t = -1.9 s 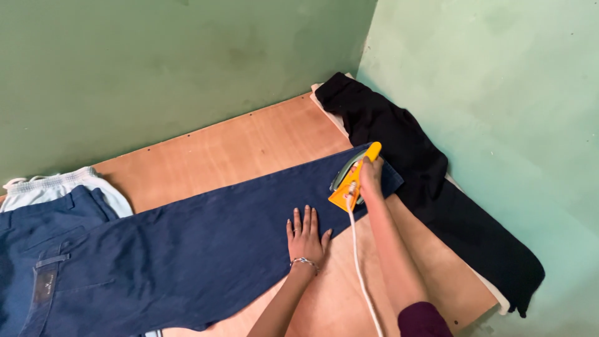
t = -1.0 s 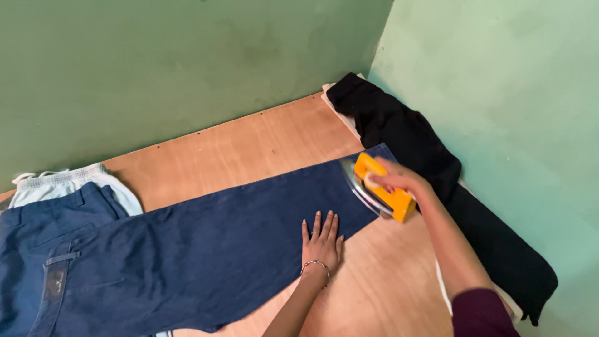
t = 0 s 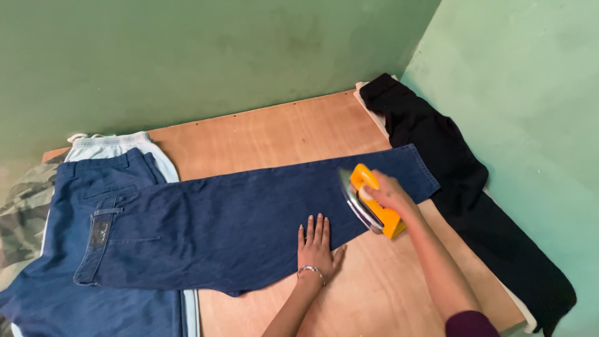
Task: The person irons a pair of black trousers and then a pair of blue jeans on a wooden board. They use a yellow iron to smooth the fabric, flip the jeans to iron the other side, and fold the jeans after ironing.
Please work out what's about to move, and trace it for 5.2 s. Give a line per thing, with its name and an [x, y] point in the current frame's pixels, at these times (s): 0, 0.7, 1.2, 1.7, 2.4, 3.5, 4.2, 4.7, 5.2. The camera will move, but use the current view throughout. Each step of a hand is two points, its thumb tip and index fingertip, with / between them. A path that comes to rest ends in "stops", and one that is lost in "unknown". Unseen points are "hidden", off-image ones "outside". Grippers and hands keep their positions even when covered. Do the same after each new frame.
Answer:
yellow iron: [372, 200] [356, 204] [351, 204] [349, 204] [360, 207] [397, 206] [371, 208] [349, 205] [314, 236]
left hand: [345, 245]/[324, 217] [328, 242]/[331, 222] [319, 246]/[332, 227] [312, 249]/[319, 223] [307, 245]/[315, 220] [325, 217]/[333, 191] [299, 226]/[309, 198] [310, 230]/[289, 208] [279, 238]/[256, 220]
right hand: [366, 188]/[372, 175] [349, 192]/[353, 184] [344, 194]/[346, 184] [343, 190]/[344, 181] [354, 196]/[356, 184] [392, 192]/[396, 186] [363, 194]/[365, 189] [345, 190]/[355, 184] [309, 222]/[318, 209]

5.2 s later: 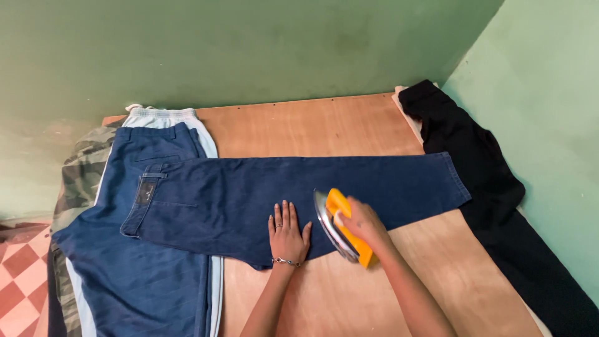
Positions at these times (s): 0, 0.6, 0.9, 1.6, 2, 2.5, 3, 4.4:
yellow iron: [343, 227] [322, 226] [318, 192] [297, 186] [279, 212] [273, 195] [245, 193] [201, 191]
left hand: [309, 223]/[289, 203] [294, 223]/[271, 203] [291, 222]/[267, 202] [259, 218]/[230, 202] [229, 208]/[198, 191] [226, 214]/[194, 198] [224, 212]/[194, 198] [183, 212]/[150, 205]
right hand: [340, 213]/[350, 202] [315, 215]/[323, 205] [314, 178]/[322, 171] [289, 170]/[298, 162] [268, 206]/[273, 193] [258, 185]/[270, 179] [227, 179]/[242, 169] [184, 179]/[195, 169]

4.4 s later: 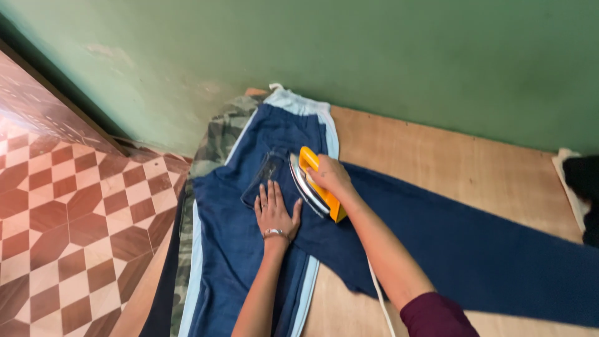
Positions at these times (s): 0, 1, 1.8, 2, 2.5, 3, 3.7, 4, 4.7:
yellow iron: [316, 185] [308, 219] [324, 237] [363, 252] [400, 241] [432, 260] [513, 279] [585, 303] outside
left hand: [298, 201]/[273, 183] [274, 203]/[253, 184] [279, 204]/[260, 186] [284, 206]/[273, 190] [393, 245]/[366, 221] [418, 268]/[402, 240] [486, 299]/[460, 260] [483, 300]/[466, 265] [591, 313]/[578, 308]
right hand: [307, 170]/[317, 163] [298, 213]/[299, 201] [313, 232]/[310, 218] [355, 245]/[351, 229] [397, 227]/[404, 219] [431, 243]/[442, 236] [516, 262]/[526, 258] [597, 285]/outside outside

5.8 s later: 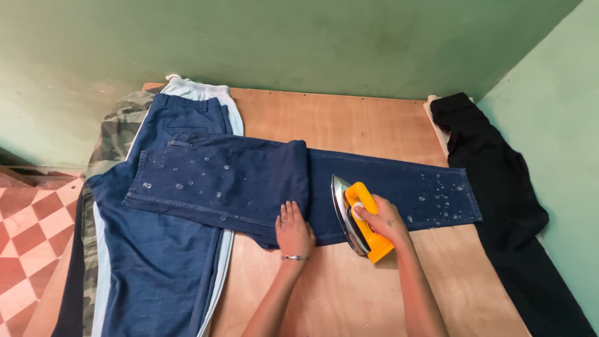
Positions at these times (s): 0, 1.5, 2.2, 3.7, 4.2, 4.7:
yellow iron: [361, 220] [461, 222] [472, 209] [438, 204] [396, 193] [375, 198]
left hand: [308, 222]/[293, 198] [392, 225]/[384, 202] [393, 225]/[384, 202] [384, 198]/[371, 173] [349, 188]/[333, 166] [322, 186]/[301, 166]
right hand: [355, 206]/[362, 206] [468, 209]/[481, 204] [478, 196]/[491, 194] [439, 182]/[451, 188] [394, 174]/[407, 171] [368, 181]/[381, 177]

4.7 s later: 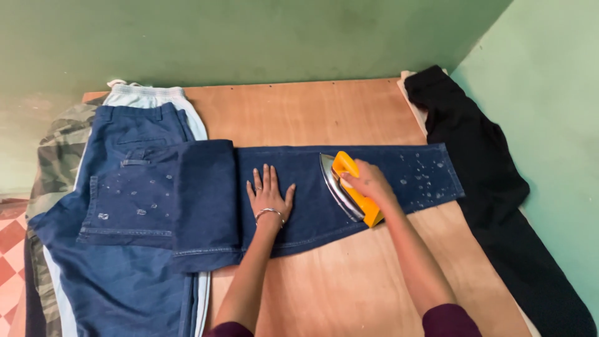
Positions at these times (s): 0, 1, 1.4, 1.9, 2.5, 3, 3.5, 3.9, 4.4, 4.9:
yellow iron: [350, 189] [312, 173] [304, 196] [290, 183] [378, 209] [305, 230] [299, 242] [293, 252] [276, 211] [244, 192]
dark blue jeans: [251, 199] [251, 199] [251, 199] [251, 199] [251, 199] [251, 199] [251, 199] [249, 202] [238, 207] [235, 217]
left hand: [294, 185]/[270, 166] [280, 196]/[255, 176] [277, 192]/[252, 176] [269, 192]/[249, 177] [270, 191]/[249, 178] [252, 184]/[252, 177] [236, 206]/[196, 193] [222, 202]/[213, 194] [199, 223]/[190, 218] [193, 245]/[182, 240]
right hand: [341, 173]/[354, 166] [306, 158]/[315, 154] [293, 187]/[300, 177] [278, 175]/[284, 163] [370, 206]/[378, 201] [294, 230]/[298, 221] [290, 236]/[297, 230] [288, 245]/[292, 237] [261, 198]/[277, 198] [220, 178]/[243, 176]

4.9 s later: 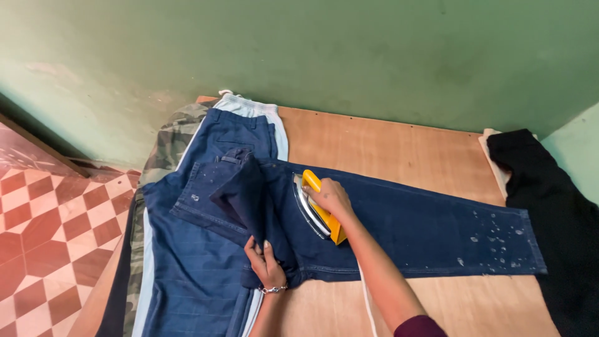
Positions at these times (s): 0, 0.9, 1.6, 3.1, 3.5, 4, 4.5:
yellow iron: [319, 207] [292, 203] [265, 199] [283, 212] [337, 211] [362, 196] [407, 220]
dark blue jeans: [304, 227] [311, 230] [303, 239] [314, 240] [328, 223] stops
left hand: [266, 243]/[256, 237] [251, 216]/[233, 220] [226, 271]/[220, 266] [241, 226]/[234, 226] [316, 223]/[303, 205] [363, 254]/[342, 228] [373, 260]/[368, 241]
right hand: [302, 189]/[320, 191] [273, 194]/[278, 187] [251, 187]/[264, 184] [267, 203]/[275, 201] [327, 197]/[336, 195] [361, 182]/[367, 181] [406, 206]/[412, 207]

